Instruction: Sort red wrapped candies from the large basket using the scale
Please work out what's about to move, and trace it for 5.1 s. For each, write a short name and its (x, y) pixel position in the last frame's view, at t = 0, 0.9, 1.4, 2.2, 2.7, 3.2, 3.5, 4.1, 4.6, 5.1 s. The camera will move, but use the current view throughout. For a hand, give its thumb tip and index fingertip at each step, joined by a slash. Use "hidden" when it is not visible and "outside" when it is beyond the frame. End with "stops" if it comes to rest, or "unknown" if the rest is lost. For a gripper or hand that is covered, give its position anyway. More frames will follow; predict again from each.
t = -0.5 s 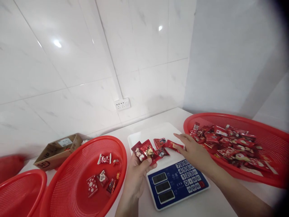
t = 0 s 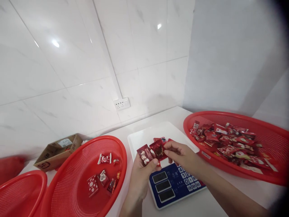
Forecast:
red candy packet with yellow label: (158, 148) (180, 129) (179, 135) (171, 138) stops
dark red candy packet with white lettering: (145, 155) (127, 151) (133, 149) (158, 160) (179, 184) (170, 169) (169, 167) (176, 151) (167, 150) (171, 153)
small orange-red candy: hidden (137, 151) (142, 153) hidden hidden hidden hidden (156, 161) (152, 158) (148, 154)
left hand: (157, 157)/(153, 149) (128, 150)/(130, 145) (133, 147)/(133, 144) (162, 169)/(164, 162) (173, 184)/(173, 196) (164, 165)/(165, 178) (164, 164)/(164, 176) (156, 161)/(151, 148) (150, 157)/(144, 145) (147, 156)/(136, 141)
right hand: (164, 151)/(163, 154) (188, 132)/(183, 129) (176, 146)/(171, 138) (173, 155)/(165, 148) (181, 178)/(184, 185) (179, 169)/(175, 169) (177, 169)/(175, 169) (184, 155)/(181, 150) (176, 150)/(171, 147) (183, 154)/(178, 152)

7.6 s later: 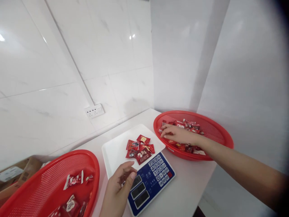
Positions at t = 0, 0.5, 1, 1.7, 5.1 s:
small red candy with white mark: hidden (132, 170) (135, 169) (142, 184) (179, 170)
left hand: (133, 172)/(133, 163) (129, 167)/(130, 159) (129, 168)/(131, 159) (135, 179)/(136, 168) unknown
right hand: (164, 136)/(162, 140) (138, 181)/(135, 184) (138, 166)/(139, 163) (145, 188)/(140, 172) (174, 172)/(173, 170)

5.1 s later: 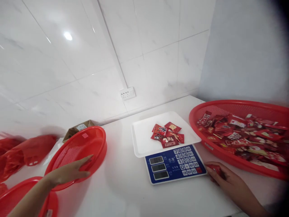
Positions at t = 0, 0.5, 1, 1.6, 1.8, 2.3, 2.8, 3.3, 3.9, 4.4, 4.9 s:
red candy packet with yellow label: (173, 127) (173, 127) (173, 127) (173, 127) (173, 127) (173, 127) (173, 127) (174, 129) (175, 131) (120, 133) (121, 155)
red candy with black-and-white lettering: (160, 130) (160, 130) (160, 130) (158, 132) (157, 137) (121, 126) (110, 147) stops
small dark red candy: (158, 137) (158, 137) (158, 137) (156, 136) (154, 139) (138, 143) (122, 148) stops
small red candy with white mark: (214, 169) (216, 169) (213, 139) (198, 129) (198, 129) (198, 130) (197, 129) (197, 130) (197, 131) (198, 130) (181, 149)
right hand: (206, 169)/(205, 166) (205, 167)/(204, 165) (205, 137)/(199, 131) (197, 130)/(190, 126) (196, 129)/(190, 126) (198, 129)/(192, 126) (198, 130)/(191, 126) (197, 130)/(190, 127) (197, 131)/(190, 127) (197, 131)/(191, 127) (174, 149)/(168, 135)

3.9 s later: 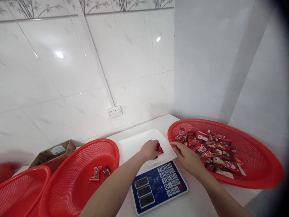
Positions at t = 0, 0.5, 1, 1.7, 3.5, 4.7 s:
red candy packet with yellow label: (158, 148) (105, 154) (101, 181) stops
small red candy with white mark: (175, 147) (177, 147) (164, 166) (144, 173) (137, 154) (137, 154)
left hand: (161, 151)/(158, 147) (108, 156)/(108, 155) (138, 185)/(138, 167) (139, 168)/(139, 177) unknown
right hand: (174, 147)/(169, 144) (174, 147)/(170, 144) (156, 168)/(151, 153) (148, 180)/(138, 160) (220, 178)/(202, 152) (180, 121)/(182, 127)

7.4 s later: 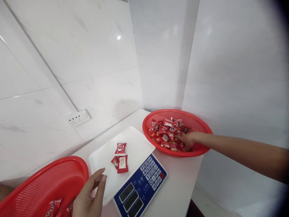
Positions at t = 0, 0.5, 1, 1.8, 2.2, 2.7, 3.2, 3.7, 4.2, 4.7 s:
red candy with cream label: hidden hidden hidden (126, 137) (122, 145) (110, 162) (100, 173) (109, 169) stops
large dark red packet with white cloud label: hidden hidden (158, 125) (134, 137) (131, 146) (129, 147) (157, 160) (164, 172) (155, 195) (118, 191)
left hand: (105, 177)/(102, 171) (105, 178)/(102, 171) (105, 180)/(105, 172) (98, 184)/(101, 174) (105, 183)/(108, 173) (108, 181)/(110, 169) (101, 179)/(103, 170) (110, 178)/(111, 165) (137, 210)/(134, 190) (120, 196)/(121, 181)
right hand: (186, 153)/(174, 137) (178, 134)/(175, 132) (155, 124)/(152, 121) (130, 139)/(126, 133) (126, 150)/(120, 143) (124, 151)/(118, 142) (152, 162)/(151, 155) (159, 171)/(156, 166) (150, 199)/(146, 185) (133, 188)/(125, 162)

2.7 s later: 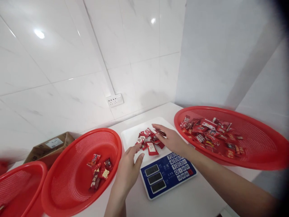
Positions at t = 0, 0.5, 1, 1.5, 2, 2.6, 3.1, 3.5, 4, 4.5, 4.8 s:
red candy with square white label: (152, 148) (152, 148) (152, 148) (152, 148) (152, 148) (152, 148) (151, 148) (152, 138) (152, 143) (152, 143) hidden
red and brown candy packet: (158, 142) (158, 142) (158, 142) (158, 142) (158, 142) (158, 141) (160, 135) (160, 135) (160, 135) (160, 135) hidden
red candy with cream label: (141, 140) (133, 146) (139, 146) stops
large dark red packet with white cloud label: (161, 133) (191, 153) (199, 166) (188, 180) (153, 162) (112, 151) (116, 152) (118, 151) stops
left hand: (141, 153)/(142, 145) (136, 150)/(136, 143) (141, 152)/(142, 142) (171, 183)/(167, 167) (155, 166)/(156, 156) (112, 154)/(109, 148) (117, 154)/(112, 148) (118, 154)/(114, 147) stops
right hand: (156, 134)/(151, 126) (186, 152)/(184, 146) (193, 163)/(188, 158) (183, 181)/(177, 169) (167, 165)/(159, 143) (162, 136)/(159, 136) (153, 155)/(149, 146) (158, 143)/(150, 137) (156, 143)/(152, 143) (158, 147)/(151, 147) (155, 142)/(152, 146)

